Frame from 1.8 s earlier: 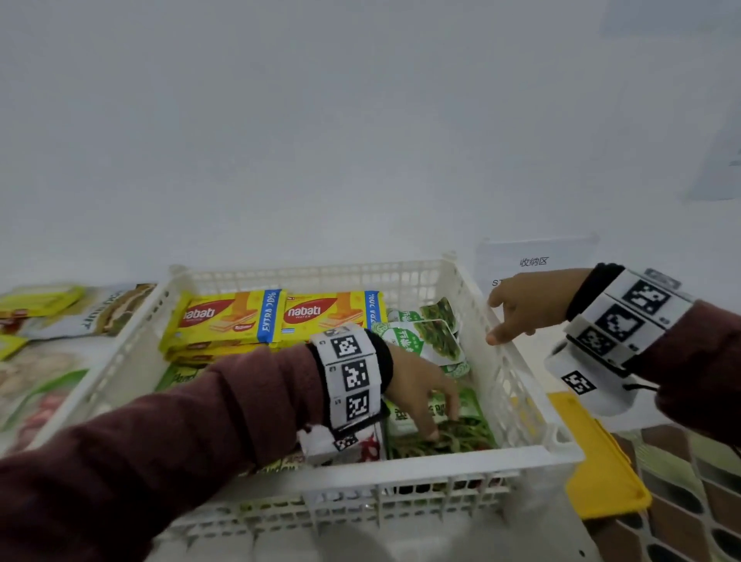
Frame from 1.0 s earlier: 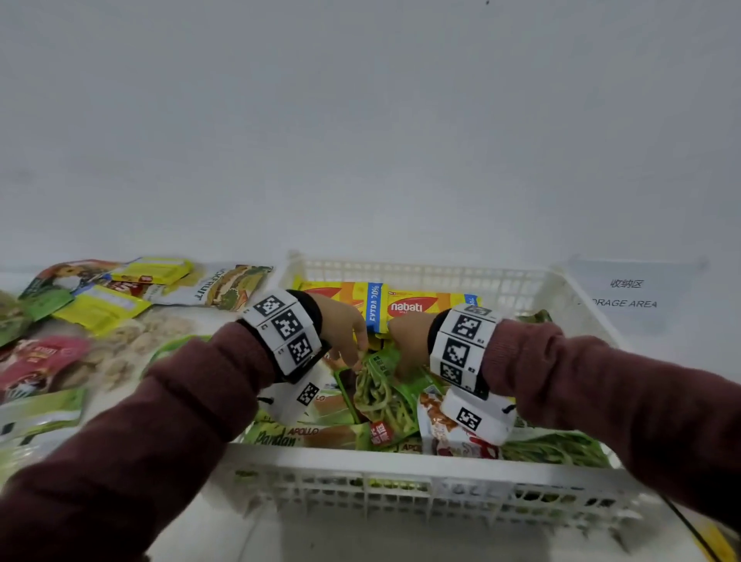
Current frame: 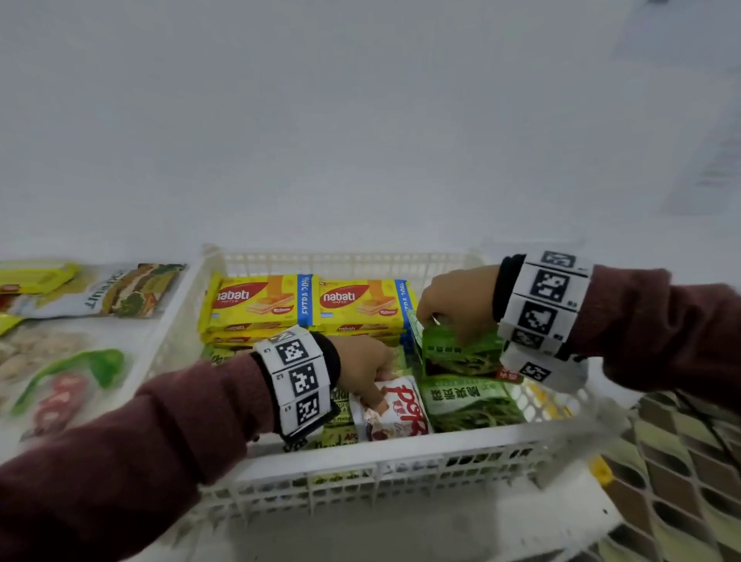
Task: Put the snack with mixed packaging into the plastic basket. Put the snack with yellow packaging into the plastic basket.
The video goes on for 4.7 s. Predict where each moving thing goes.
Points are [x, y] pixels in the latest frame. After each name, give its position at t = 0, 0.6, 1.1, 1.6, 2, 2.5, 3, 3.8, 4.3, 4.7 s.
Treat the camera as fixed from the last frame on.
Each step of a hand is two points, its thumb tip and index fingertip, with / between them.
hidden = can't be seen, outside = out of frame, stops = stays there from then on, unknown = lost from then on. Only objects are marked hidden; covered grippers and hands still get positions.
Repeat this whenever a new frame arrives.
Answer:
green vegetable snack packet: [461, 352] [456, 414] [469, 403] [469, 403] [469, 403] [469, 403] [469, 403] hidden hidden hidden
white and red Popo snack packet: [396, 410] [355, 356] [413, 340] [490, 400] [497, 408] [495, 403] [495, 403] hidden hidden hidden
left hand: [389, 403]/[381, 381] [347, 346]/[359, 316] [402, 334]/[423, 288] [482, 395]/[482, 376] [501, 412]/[497, 376] [514, 357]/[512, 334] [344, 239]/[341, 216] outside outside outside
right hand: [453, 336]/[440, 334] [450, 412]/[431, 395] [503, 320]/[482, 306] [525, 343]/[519, 300] [523, 343]/[518, 303] [525, 346]/[528, 315] [372, 307]/[336, 273] outside outside outside

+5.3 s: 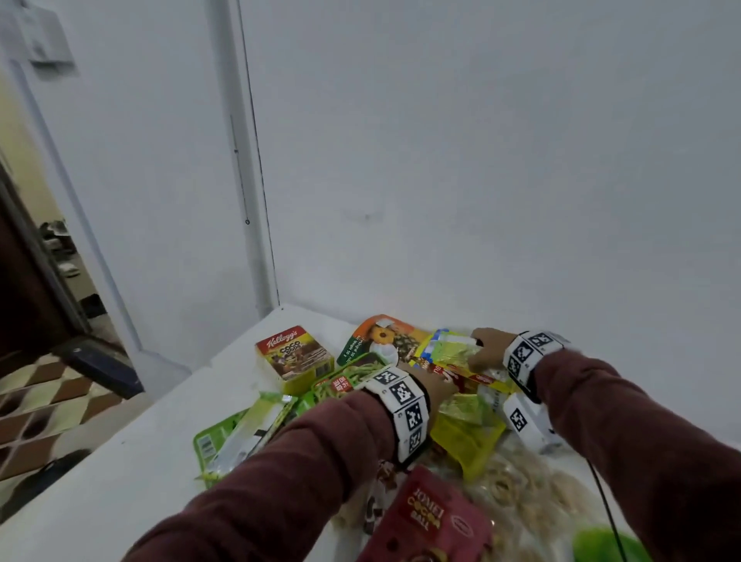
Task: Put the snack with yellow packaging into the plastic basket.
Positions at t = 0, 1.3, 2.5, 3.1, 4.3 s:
light green Pandan cake packet: [463, 408] [254, 308] [244, 356] [345, 246] hidden
light green Pandan cake packet: [454, 348] [438, 314] [376, 345] [687, 335] hidden
yellow Nabati wafer pack: [467, 438] [298, 342] [263, 404] [392, 312] hidden
yellow Nabati wafer pack: [446, 357] [440, 348] [400, 386] [664, 381] hidden
green vegetable snack packet: [330, 390] [330, 390] [315, 428] [382, 369] hidden
green vegetable snack packet: [362, 371] [362, 371] [366, 398] [553, 377] hidden
left hand: [424, 432]/[457, 381] [297, 331]/[263, 346] [264, 389]/[218, 386] [400, 299]/[340, 291] unknown
right hand: [469, 364]/[474, 352] [433, 334]/[460, 335] [389, 369]/[409, 366] [676, 374]/[725, 369] unknown

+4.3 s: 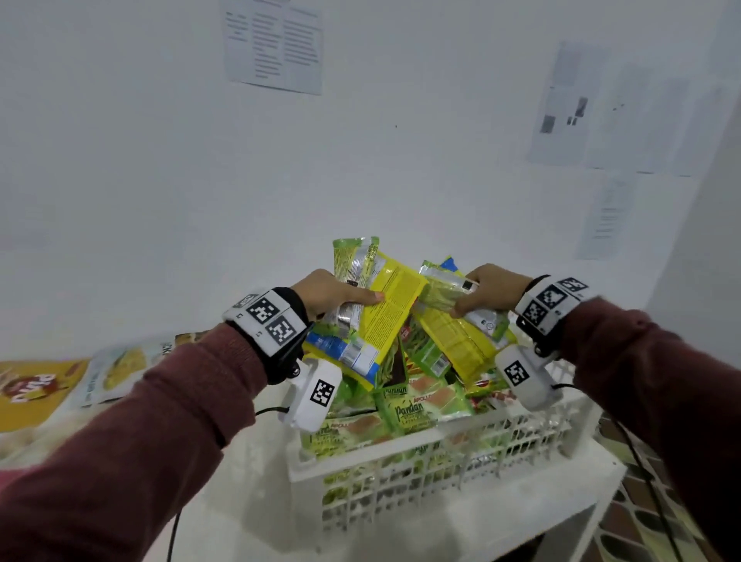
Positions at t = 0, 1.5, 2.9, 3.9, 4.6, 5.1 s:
light green Pandan cake packet: [353, 276] [374, 377] [357, 389] stops
light green Pandan cake packet: [455, 292] [436, 385] [463, 420] stops
yellow Nabati wafer pack: [380, 315] [406, 394] [432, 320] [382, 299] [388, 296] [373, 295]
yellow Nabati wafer pack: [459, 334] [493, 373] [480, 322] [445, 317] [436, 321] [424, 314]
green vegetable snack packet: [382, 369] [363, 453] [366, 429] stops
green vegetable snack packet: [426, 348] [428, 429] [430, 397] stops
left hand: [387, 298]/[352, 308] [372, 389]/[368, 370] [398, 348]/[400, 305] [345, 290]/[342, 276] [343, 287]/[351, 263] [327, 292]/[321, 257]
right hand: [448, 315]/[465, 309] [469, 400]/[422, 370] [429, 328]/[418, 311] [444, 326]/[420, 325] [414, 373]/[392, 321] [418, 358]/[387, 323]

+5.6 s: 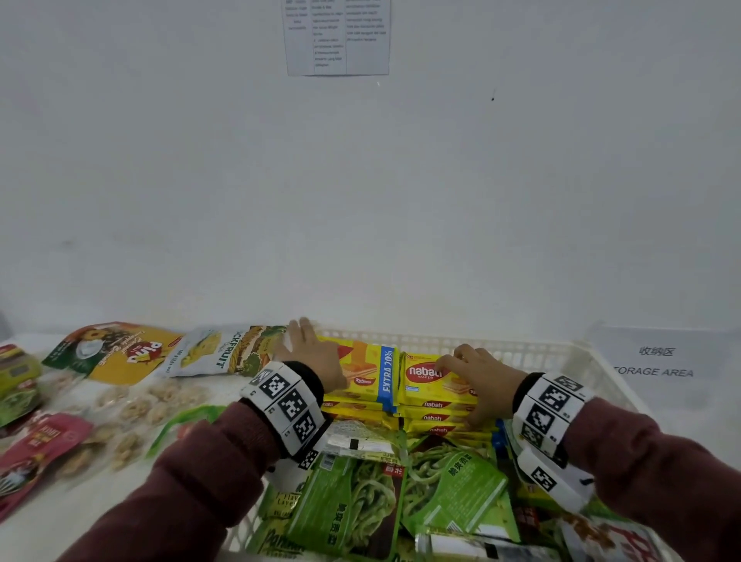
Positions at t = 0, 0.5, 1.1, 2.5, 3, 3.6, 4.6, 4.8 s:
yellow Nabati wafer pack: [440, 379] [446, 378] [465, 390] stops
green vegetable snack packet: [350, 504] [350, 504] [350, 504] [351, 518] [356, 524] [355, 480] [416, 398] [473, 371]
green vegetable snack packet: [455, 489] [455, 489] [455, 489] [479, 436] [540, 367] [535, 442] [549, 451] [562, 457]
left hand: [345, 384]/[334, 349] [352, 400]/[356, 347] [343, 409]/[372, 344] [418, 481]/[379, 458] [414, 491]/[385, 472] [405, 425]/[374, 426] [415, 350]/[410, 362] [464, 331]/[462, 338]
right hand: [462, 424]/[432, 368] [461, 419]/[430, 365] [449, 421]/[431, 365] [470, 407]/[471, 389] [566, 371]/[526, 356] [518, 472]/[512, 384] [504, 449]/[510, 397] [557, 407]/[551, 368]

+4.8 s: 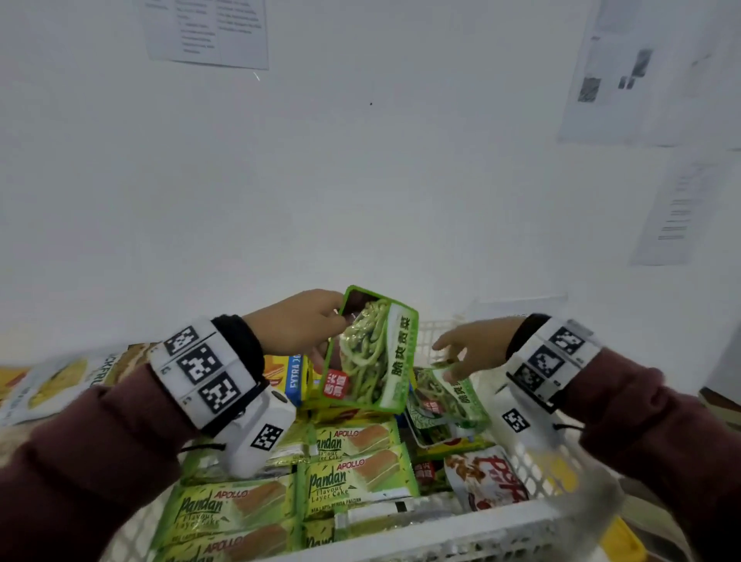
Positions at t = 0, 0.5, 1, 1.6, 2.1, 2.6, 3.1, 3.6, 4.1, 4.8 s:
light green Pandan cake packet: [226, 466] [226, 466] [226, 466] hidden hidden hidden [276, 409] [266, 428] [266, 451] [271, 451]
light green Pandan cake packet: [397, 513] [397, 513] [397, 513] [397, 513] [360, 505] [354, 479] [347, 421] [350, 434] [365, 446] [339, 464]
green vegetable snack packet: [368, 350] [448, 369] [455, 389] [442, 374] stops
left hand: [357, 315]/[357, 323] [431, 351]/[427, 323] [454, 411]/[452, 388] [355, 381]/[350, 372] [276, 478]/[281, 456] [279, 440]/[272, 434] [266, 393]/[256, 394] [265, 392]/[242, 385] [242, 428]/[260, 392] [236, 466]/[260, 419]
right hand: [440, 370]/[434, 339] [508, 397]/[512, 362] [510, 398]/[515, 370] [442, 390]/[418, 366] [365, 512]/[338, 495] [371, 507]/[338, 486] [386, 421]/[363, 420] [361, 448]/[342, 423] [338, 434]/[313, 418] [384, 441]/[354, 443]

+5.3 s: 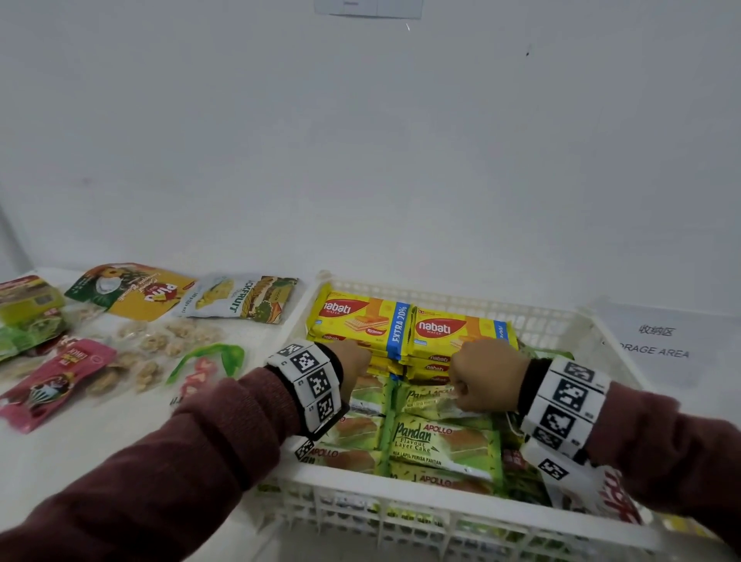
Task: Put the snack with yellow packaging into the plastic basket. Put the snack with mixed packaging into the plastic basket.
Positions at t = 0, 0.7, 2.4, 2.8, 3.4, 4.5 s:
pink Jomei cocoa ball pouch: [56, 382] [56, 382] [56, 382] [56, 382] [37, 378] outside
clear green-topped bag of pink sweets: [203, 373] [203, 373] [203, 373] [203, 373] [204, 363] [75, 364]
left hand: [347, 403]/[361, 366] [357, 449]/[389, 375] [147, 301]/[165, 280] unknown
right hand: [451, 397]/[472, 397] [437, 469]/[409, 390] [141, 340]/[139, 304] unknown

